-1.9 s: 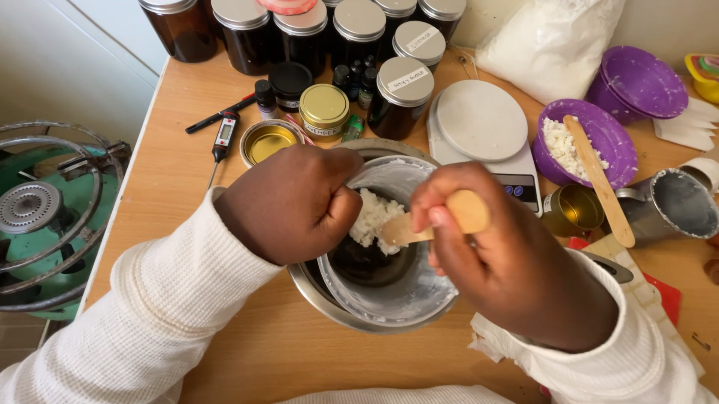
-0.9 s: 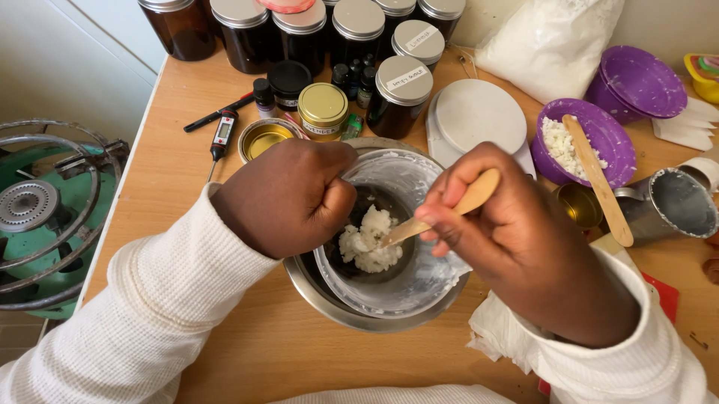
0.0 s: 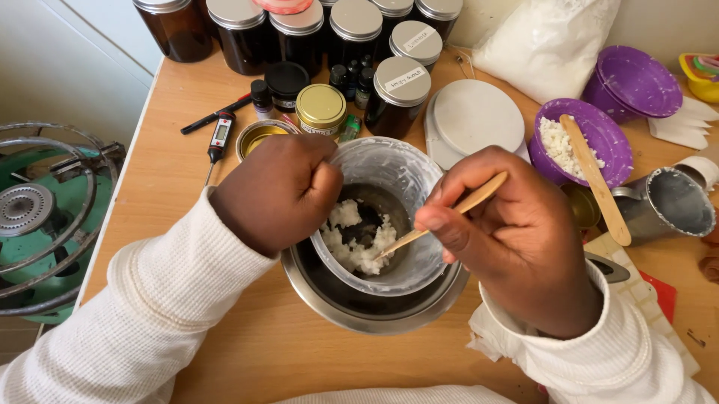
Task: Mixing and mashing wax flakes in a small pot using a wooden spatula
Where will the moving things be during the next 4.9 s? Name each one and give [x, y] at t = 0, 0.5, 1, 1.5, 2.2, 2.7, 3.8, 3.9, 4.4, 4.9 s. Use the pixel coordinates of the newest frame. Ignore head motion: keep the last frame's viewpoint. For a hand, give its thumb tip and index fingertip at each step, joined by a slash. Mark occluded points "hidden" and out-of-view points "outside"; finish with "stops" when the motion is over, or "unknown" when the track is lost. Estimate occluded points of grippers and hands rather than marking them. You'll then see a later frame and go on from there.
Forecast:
wooden spatula: [443, 218] [437, 197] [438, 187] [419, 213] [407, 202] [415, 216] [419, 198] [421, 193] [450, 219] [409, 233]
translucent plastic pot of wax flakes: [380, 217] [377, 217] [387, 227] [387, 231] [381, 229] [387, 230] [386, 238] [387, 236] stops
left hand: [325, 169]/[313, 188] [323, 169]/[311, 190] [332, 184]/[313, 197] [334, 189]/[316, 201] [330, 187]/[313, 198] [337, 191]/[318, 203] [334, 197]/[316, 203] [335, 197]/[317, 205] [336, 193]/[318, 203] [334, 188]/[315, 199]
right hand: [429, 215]/[443, 207] [426, 189]/[440, 194] [440, 178]/[446, 177] [423, 203]/[422, 210] [411, 198]/[407, 197] [416, 201]/[416, 208] [408, 203]/[424, 183] [412, 202]/[427, 184] [445, 212]/[454, 209] [401, 238]/[393, 239]

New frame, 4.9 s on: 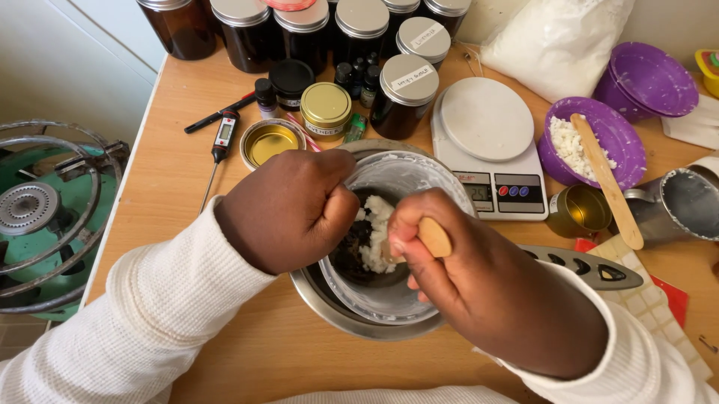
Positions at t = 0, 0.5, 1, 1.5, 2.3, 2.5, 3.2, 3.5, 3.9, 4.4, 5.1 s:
wooden spatula: [418, 240] [483, 202] [424, 200] [458, 228] [438, 209] [416, 221] [438, 210] [421, 214] [423, 218] [447, 223] [421, 218]
right hand: [409, 245]/[402, 246] [478, 182]/[492, 178] [424, 201]/[438, 191] [452, 220]/[455, 210] [437, 204]/[453, 191] [414, 216]/[422, 205] [430, 207]/[433, 195] [417, 218]/[419, 207] [426, 211]/[439, 200] [444, 217]/[443, 213] [414, 220]/[424, 214]

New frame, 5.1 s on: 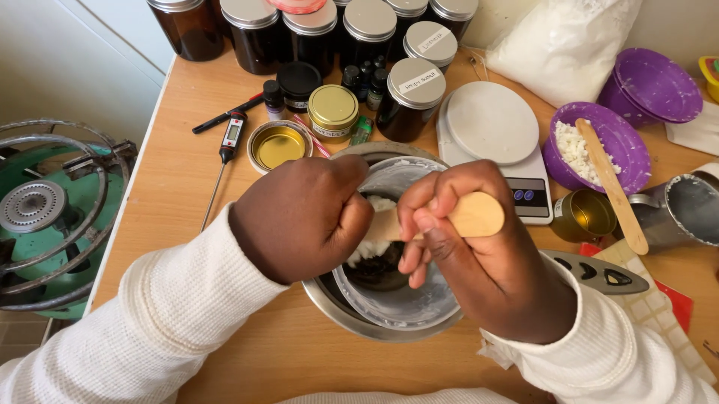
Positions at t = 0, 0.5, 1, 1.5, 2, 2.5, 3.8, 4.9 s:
wooden spatula: [434, 220] [474, 232] [427, 241] [434, 215] [478, 203] [433, 231] [461, 232] [458, 219]
right hand: [427, 222]/[437, 215] [465, 228]/[454, 211] [423, 254]/[414, 241] [433, 205]/[429, 194] [481, 189]/[481, 177] [430, 217]/[412, 208] [453, 222]/[437, 213] [470, 196]/[458, 189]

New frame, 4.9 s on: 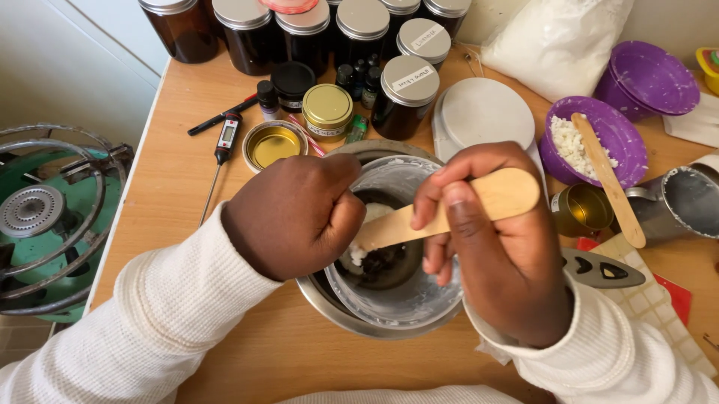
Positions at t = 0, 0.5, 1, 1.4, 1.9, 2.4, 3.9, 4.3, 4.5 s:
wooden spatula: [447, 213] [414, 233] [443, 218] [437, 211] [434, 228] [445, 202] [418, 235] [443, 217] [433, 234]
right hand: [458, 190]/[447, 184] [408, 217]/[394, 225] [439, 219]/[422, 211] [437, 196]/[426, 196] [426, 216]/[409, 215] [455, 191]/[440, 183] [400, 237]/[374, 246] [436, 219]/[405, 221] [431, 211]/[410, 225]

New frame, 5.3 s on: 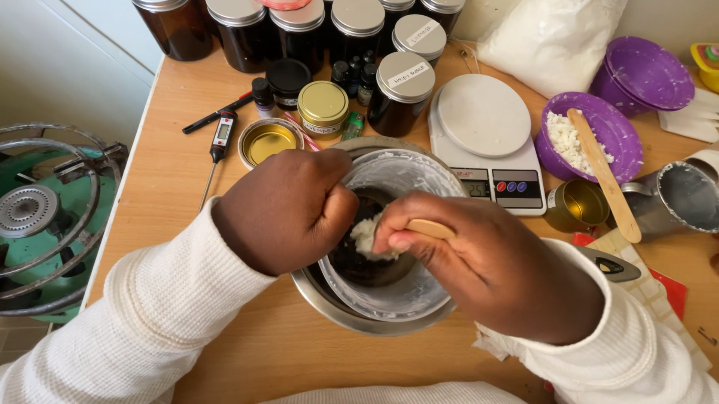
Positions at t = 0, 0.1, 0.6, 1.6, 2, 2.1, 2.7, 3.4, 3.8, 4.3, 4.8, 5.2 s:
wooden spatula: [418, 230] [425, 238] [427, 193] [419, 194] [424, 201] [420, 199] [408, 218] [422, 217] [430, 216] [429, 207] [432, 211] [441, 219]
right hand: [398, 240]/[381, 248] [405, 244]/[383, 250] [449, 165]/[435, 170] [420, 185]/[411, 185] [425, 184]/[417, 189] [421, 187]/[409, 190] [408, 205]/[398, 210] [420, 197]/[409, 209] [429, 200]/[422, 209] [433, 193]/[423, 195] [433, 198]/[422, 196] [441, 197]/[430, 205]

